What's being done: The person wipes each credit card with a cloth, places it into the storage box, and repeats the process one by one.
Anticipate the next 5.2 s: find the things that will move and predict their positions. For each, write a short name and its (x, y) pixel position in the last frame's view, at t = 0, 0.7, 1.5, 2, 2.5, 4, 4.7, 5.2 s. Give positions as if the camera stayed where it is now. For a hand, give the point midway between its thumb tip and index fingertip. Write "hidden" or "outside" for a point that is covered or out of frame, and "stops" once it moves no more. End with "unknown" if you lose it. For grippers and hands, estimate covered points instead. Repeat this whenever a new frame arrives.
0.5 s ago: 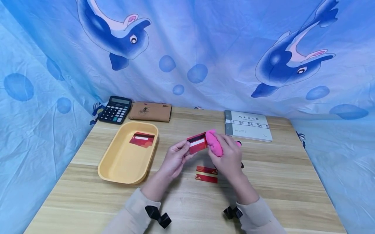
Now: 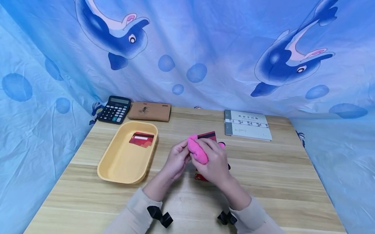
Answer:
pink cleaning cloth: (198, 150) (213, 143) (232, 142) (234, 142) (234, 143) (232, 145) (234, 148) (235, 151)
red credit card: (204, 141) (199, 143) (183, 139) (158, 132) (141, 133) (143, 139) stops
left hand: (191, 141) (189, 144) (168, 138) (143, 131) (124, 131) (127, 132) (151, 136) (183, 166)
right hand: (191, 149) (208, 138) (228, 136) (230, 137) (230, 138) (227, 139) (229, 142) (230, 145)

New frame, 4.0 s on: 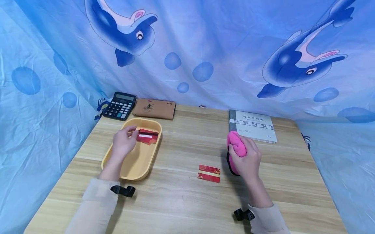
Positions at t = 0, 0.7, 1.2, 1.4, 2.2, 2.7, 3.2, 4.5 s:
pink cleaning cloth: (236, 146) (238, 149) (239, 152) (240, 153) (243, 154) (243, 155) (240, 154) (220, 137)
red credit card: (209, 174) (209, 174) (209, 174) (209, 174) (210, 174) (205, 172) (203, 154) (209, 134)
left hand: (131, 129) (155, 134) (186, 165) (192, 170) (201, 172) (197, 170) (192, 153) (200, 132)
right hand: (232, 140) (234, 143) (234, 146) (235, 147) (238, 148) (238, 151) (234, 148) (214, 133)

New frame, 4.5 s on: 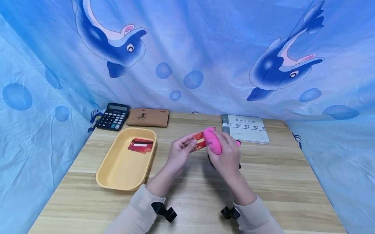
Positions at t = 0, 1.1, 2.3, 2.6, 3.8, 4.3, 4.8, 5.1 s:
pink cleaning cloth: (213, 141) (221, 146) (217, 149) (214, 148) (214, 144) (209, 146) (218, 145) (222, 145)
red credit card: (202, 139) (193, 144) (189, 143) (195, 143) (198, 142) (198, 143) (192, 141) (183, 140)
left hand: (194, 138) (183, 144) (184, 141) (186, 141) (189, 143) (189, 143) (182, 141) (171, 138)
right hand: (208, 137) (215, 142) (211, 144) (207, 144) (206, 140) (204, 142) (212, 140) (217, 141)

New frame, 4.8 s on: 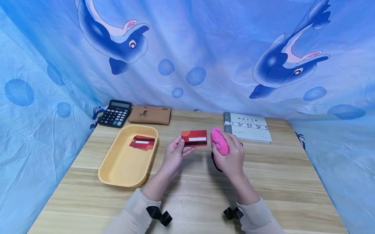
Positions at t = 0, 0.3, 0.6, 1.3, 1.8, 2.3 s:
pink cleaning cloth: (220, 142) (224, 143) (226, 144) stops
red credit card: (194, 138) (184, 137) (183, 137) (153, 128) (142, 133) (141, 139)
left hand: (183, 138) (173, 135) (168, 136) (138, 130) (127, 135) (125, 141)
right hand: (214, 138) (219, 139) (221, 139) (224, 140) stops

